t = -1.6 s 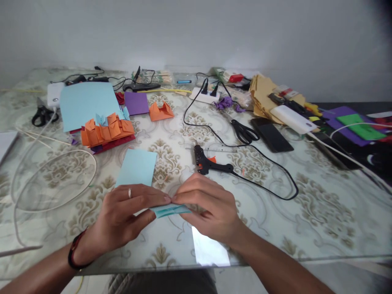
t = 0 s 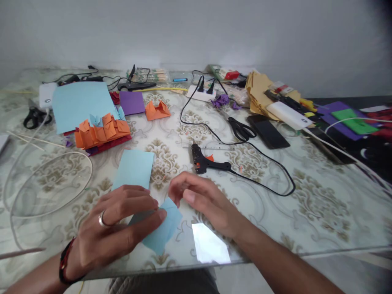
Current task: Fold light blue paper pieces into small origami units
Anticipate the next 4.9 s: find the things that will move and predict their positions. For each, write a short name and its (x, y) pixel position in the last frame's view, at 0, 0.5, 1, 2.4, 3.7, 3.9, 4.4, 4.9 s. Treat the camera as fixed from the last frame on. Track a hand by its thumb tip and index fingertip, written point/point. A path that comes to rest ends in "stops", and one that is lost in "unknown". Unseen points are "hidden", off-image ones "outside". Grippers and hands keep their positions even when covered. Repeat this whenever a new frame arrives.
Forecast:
folded light blue origami paper: (162, 225) (161, 197) (163, 192) (159, 193) (164, 200) (163, 201) (165, 203) (166, 203)
left hand: (144, 221)/(165, 218) (153, 206)/(160, 184) (147, 198)/(157, 201) (154, 191)/(157, 197) (158, 201)/(162, 205) (156, 201)/(162, 206) (157, 204)/(161, 210) (162, 203)/(166, 208)
right hand: (180, 195)/(172, 196) (178, 189)/(182, 196) (179, 186)/(181, 194) (167, 190)/(164, 188) (169, 197)/(169, 204) (169, 199)/(168, 204) (171, 199)/(171, 207) (170, 201)/(170, 208)

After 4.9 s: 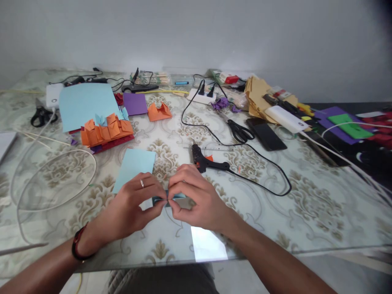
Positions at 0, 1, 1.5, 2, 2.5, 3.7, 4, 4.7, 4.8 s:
folded light blue origami paper: (168, 198) (166, 204) (168, 197) (165, 191) (164, 185) (167, 191) (167, 190) (165, 183) (165, 183)
left hand: (164, 198)/(168, 203) (160, 202)/(165, 206) (158, 202)/(163, 196) (161, 197)/(164, 194) (156, 188)/(159, 179) (160, 190)/(165, 183) (160, 189)/(166, 183) (159, 189)/(165, 179) (159, 189)/(163, 181)
right hand: (172, 196)/(172, 203) (170, 199)/(171, 205) (178, 193)/(177, 196) (178, 184)/(176, 187) (173, 188)/(173, 192) (171, 181)/(164, 183) (168, 197)/(171, 187) (174, 186)/(173, 184) (174, 188)/(174, 183)

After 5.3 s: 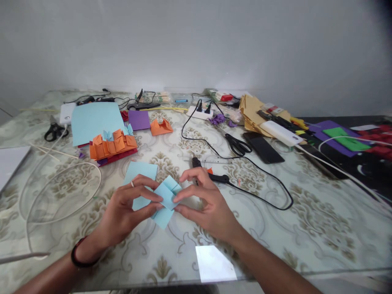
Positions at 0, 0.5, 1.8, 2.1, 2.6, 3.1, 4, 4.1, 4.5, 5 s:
left hand: (160, 204)/(163, 203) (161, 213)/(163, 207) (163, 214)/(163, 213) (159, 206)/(157, 208) (159, 206)/(156, 205) (159, 209)/(155, 214) (164, 207)/(160, 202) (161, 206)/(158, 199) (160, 207)/(157, 209) (151, 185)/(154, 179)
right hand: (174, 205)/(175, 203) (174, 207)/(170, 207) (175, 207)/(171, 207) (174, 204)/(173, 197) (180, 202)/(178, 204) (178, 204)/(173, 205) (173, 206)/(174, 212) (174, 206)/(176, 212) (175, 205)/(180, 215) (175, 200)/(190, 212)

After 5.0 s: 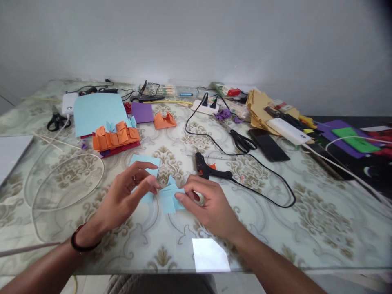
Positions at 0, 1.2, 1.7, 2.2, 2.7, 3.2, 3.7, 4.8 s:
folded light blue origami paper: (170, 196) (169, 191) (165, 179) (173, 191) (173, 190) (173, 193) (172, 193) (161, 184)
left hand: (154, 177)/(158, 171) (168, 198)/(169, 195) (158, 187)/(149, 181) (157, 189)/(150, 175) (171, 202)/(166, 204) (166, 206)/(160, 207) (171, 207)/(171, 209) (162, 198)/(159, 210)
right hand: (178, 192)/(192, 205) (173, 198)/(174, 190) (178, 187)/(187, 197) (178, 195)/(178, 196) (175, 199)/(178, 202) (178, 204)/(186, 203) (174, 206)/(182, 206) (180, 195)/(182, 194)

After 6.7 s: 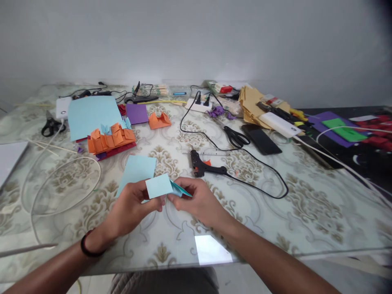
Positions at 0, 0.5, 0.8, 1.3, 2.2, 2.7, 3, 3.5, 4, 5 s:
folded light blue origami paper: (166, 187) (160, 189) (155, 181) (163, 184) (166, 191) (165, 187) (167, 183) (165, 185) (165, 190) (164, 197)
left hand: (160, 200)/(161, 205) (155, 202)/(152, 206) (154, 193)/(154, 199) (163, 198)/(161, 199) (166, 197)/(159, 207) (166, 195)/(163, 207) (162, 188)/(163, 204) (153, 179)/(157, 176) (156, 186)/(160, 184) (162, 194)/(163, 192)
right hand: (167, 198)/(173, 200) (172, 202)/(174, 198) (182, 178)/(183, 176) (173, 187)/(173, 186) (168, 196)/(169, 197) (168, 191)/(172, 198) (171, 185)/(175, 192) (173, 182)/(175, 182) (177, 193)/(161, 178) (167, 196)/(163, 186)

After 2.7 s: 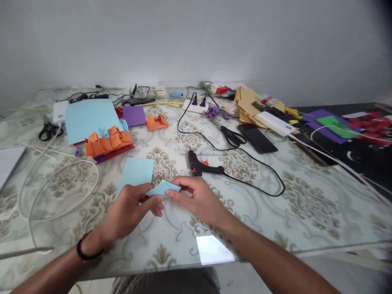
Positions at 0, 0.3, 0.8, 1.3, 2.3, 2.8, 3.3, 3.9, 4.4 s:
folded light blue origami paper: (164, 189) (164, 184) (163, 186) (163, 192) (162, 198) (162, 202) (162, 204) (164, 206) (162, 208)
left hand: (164, 196)/(162, 208) (160, 190)/(161, 206) (151, 180)/(154, 178) (154, 187)/(158, 185) (160, 196)/(161, 194) (160, 193)/(162, 198) (157, 193)/(161, 199) (158, 196)/(162, 200) (167, 206)/(165, 196)
right hand: (166, 192)/(170, 199) (168, 186)/(173, 192) (171, 183)/(173, 183) (175, 194)/(159, 179) (166, 197)/(161, 187) (176, 203)/(163, 196) (174, 202)/(166, 200) (171, 203)/(163, 201) (168, 197)/(165, 199)

